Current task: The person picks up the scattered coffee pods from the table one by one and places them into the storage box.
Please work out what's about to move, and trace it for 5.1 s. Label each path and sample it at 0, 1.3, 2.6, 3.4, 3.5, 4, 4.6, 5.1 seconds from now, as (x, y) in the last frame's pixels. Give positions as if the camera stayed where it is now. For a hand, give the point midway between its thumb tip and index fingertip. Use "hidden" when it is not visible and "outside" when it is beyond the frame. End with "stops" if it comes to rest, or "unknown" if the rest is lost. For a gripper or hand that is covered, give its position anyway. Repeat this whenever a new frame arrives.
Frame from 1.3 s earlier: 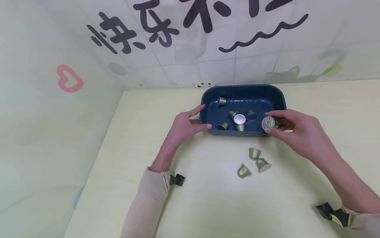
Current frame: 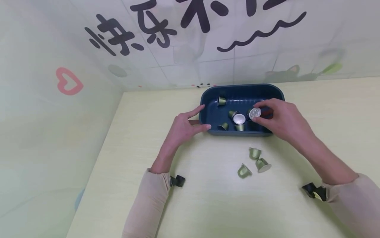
green coffee pod: (255, 114) (249, 112) stops

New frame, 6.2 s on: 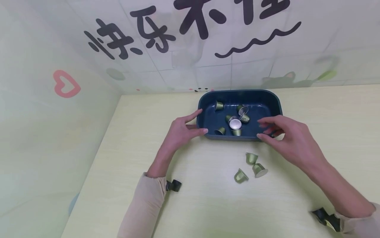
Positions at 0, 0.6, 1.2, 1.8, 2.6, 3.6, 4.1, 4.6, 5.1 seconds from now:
green coffee pod: (259, 171) (259, 171) (259, 171) (259, 171) (259, 170) (260, 169) (261, 165) (261, 163) (259, 158)
right hand: (253, 130) (261, 139) (262, 152) (258, 162) (253, 167) (251, 168) (253, 166) (253, 164) (253, 158)

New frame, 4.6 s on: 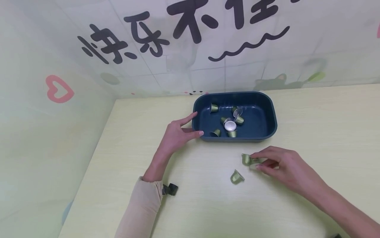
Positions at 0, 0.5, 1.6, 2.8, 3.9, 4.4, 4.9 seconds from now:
green coffee pod: (256, 163) (254, 159) (252, 144) (249, 129) (246, 122) (242, 122) (240, 122)
right hand: (249, 164) (248, 159) (248, 144) (244, 128) (239, 120) (236, 120) (234, 121)

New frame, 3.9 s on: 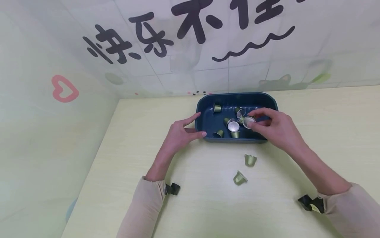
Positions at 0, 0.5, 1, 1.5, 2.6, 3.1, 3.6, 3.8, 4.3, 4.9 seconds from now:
green coffee pod: (249, 122) (246, 122) (243, 123) (240, 123) stops
right hand: (243, 121) (239, 120) (237, 122) (234, 122) (233, 123) (232, 123) (232, 125) (232, 125) (236, 127) (242, 130)

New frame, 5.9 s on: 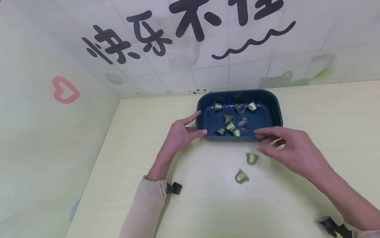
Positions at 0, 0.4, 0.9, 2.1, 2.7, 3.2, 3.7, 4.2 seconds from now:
right hand: (250, 141) (251, 148) (249, 152) (244, 158) stops

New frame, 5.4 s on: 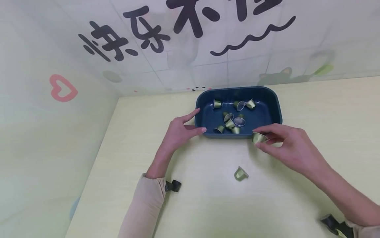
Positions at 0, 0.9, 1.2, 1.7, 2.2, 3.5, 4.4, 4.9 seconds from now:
green coffee pod: (259, 138) (261, 126) (261, 123) (260, 119) (259, 116) (252, 110) (248, 112) (244, 114)
right hand: (249, 139) (253, 126) (252, 125) (251, 121) (250, 117) (244, 111) (240, 113) (237, 115)

